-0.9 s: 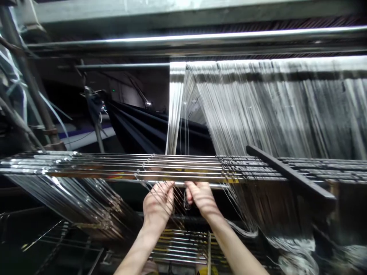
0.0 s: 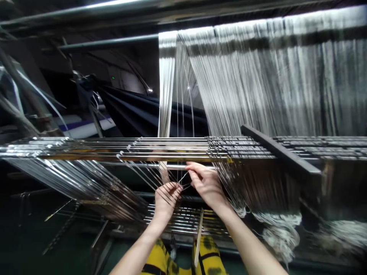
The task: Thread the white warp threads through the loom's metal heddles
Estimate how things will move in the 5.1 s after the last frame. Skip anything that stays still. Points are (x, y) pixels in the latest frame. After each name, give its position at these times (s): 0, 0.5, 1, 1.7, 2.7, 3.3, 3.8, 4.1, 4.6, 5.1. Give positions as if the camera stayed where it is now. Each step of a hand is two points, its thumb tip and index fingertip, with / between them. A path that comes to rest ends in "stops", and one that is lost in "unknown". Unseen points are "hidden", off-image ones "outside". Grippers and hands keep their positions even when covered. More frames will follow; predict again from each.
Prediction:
flat wooden stick: (198, 238) (198, 238) (198, 238) (198, 238) (198, 238) (198, 238) (204, 237) (177, 232) (133, 224) (195, 233)
small bunch of metal heddles: (150, 179) (150, 181) (150, 181) (150, 181) (152, 182) (158, 179) hidden hidden hidden hidden
few white warp threads: (182, 177) (178, 183) (180, 183) (179, 188) (179, 187) (184, 188) (190, 194) (193, 197) (222, 228) hidden
left hand: (181, 190)/(179, 191) (176, 214)/(174, 211) (177, 218)/(173, 213) (169, 211)/(171, 217) (169, 217)/(172, 208) (173, 218)/(180, 223) (212, 241)/(214, 263) unknown
right hand: (192, 175)/(186, 173) (181, 200)/(176, 198) (180, 199)/(178, 201) (181, 207)/(174, 208) (181, 209)/(176, 209) (196, 203)/(186, 196) unknown

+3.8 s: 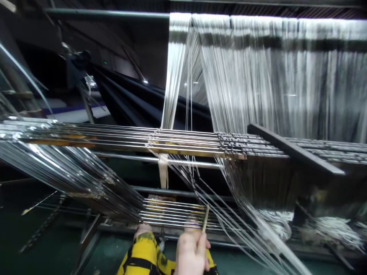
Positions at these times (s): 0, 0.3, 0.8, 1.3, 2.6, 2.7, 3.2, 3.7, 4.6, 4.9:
flat wooden stick: (204, 228) (176, 223) (133, 215) (197, 227) stops
few white warp threads: (193, 186) (197, 190) (219, 219) hidden hidden hidden hidden hidden hidden hidden
few white warp threads: hidden hidden hidden hidden (179, 155) (170, 153) (176, 157) (183, 169) (180, 171) (176, 174)

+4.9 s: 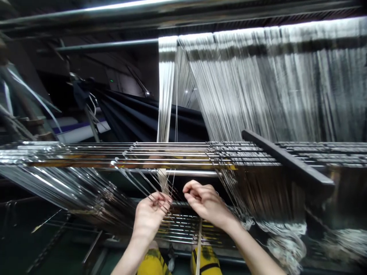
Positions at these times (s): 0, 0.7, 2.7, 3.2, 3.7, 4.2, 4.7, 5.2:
small bunch of metal heddles: (143, 183) (145, 184) (151, 181) (154, 185) (149, 180) (149, 183) (146, 184) (146, 182)
few white warp threads: (175, 185) (178, 184) (190, 185) (180, 201) (178, 179) (179, 183) (181, 183) (181, 185)
left hand: (175, 200)/(173, 199) (179, 200)/(177, 199) (163, 175)/(168, 169) (174, 191)/(174, 193) (162, 182)/(165, 171) (163, 174)/(168, 169) (164, 177)/(168, 169) (177, 198)/(176, 199)

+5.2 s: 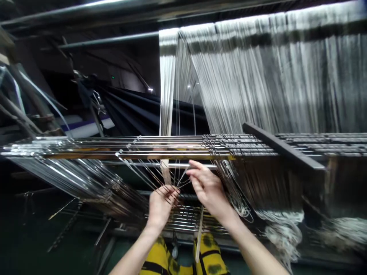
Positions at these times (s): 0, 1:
left hand: (179, 191)/(177, 193) (171, 208)/(173, 215)

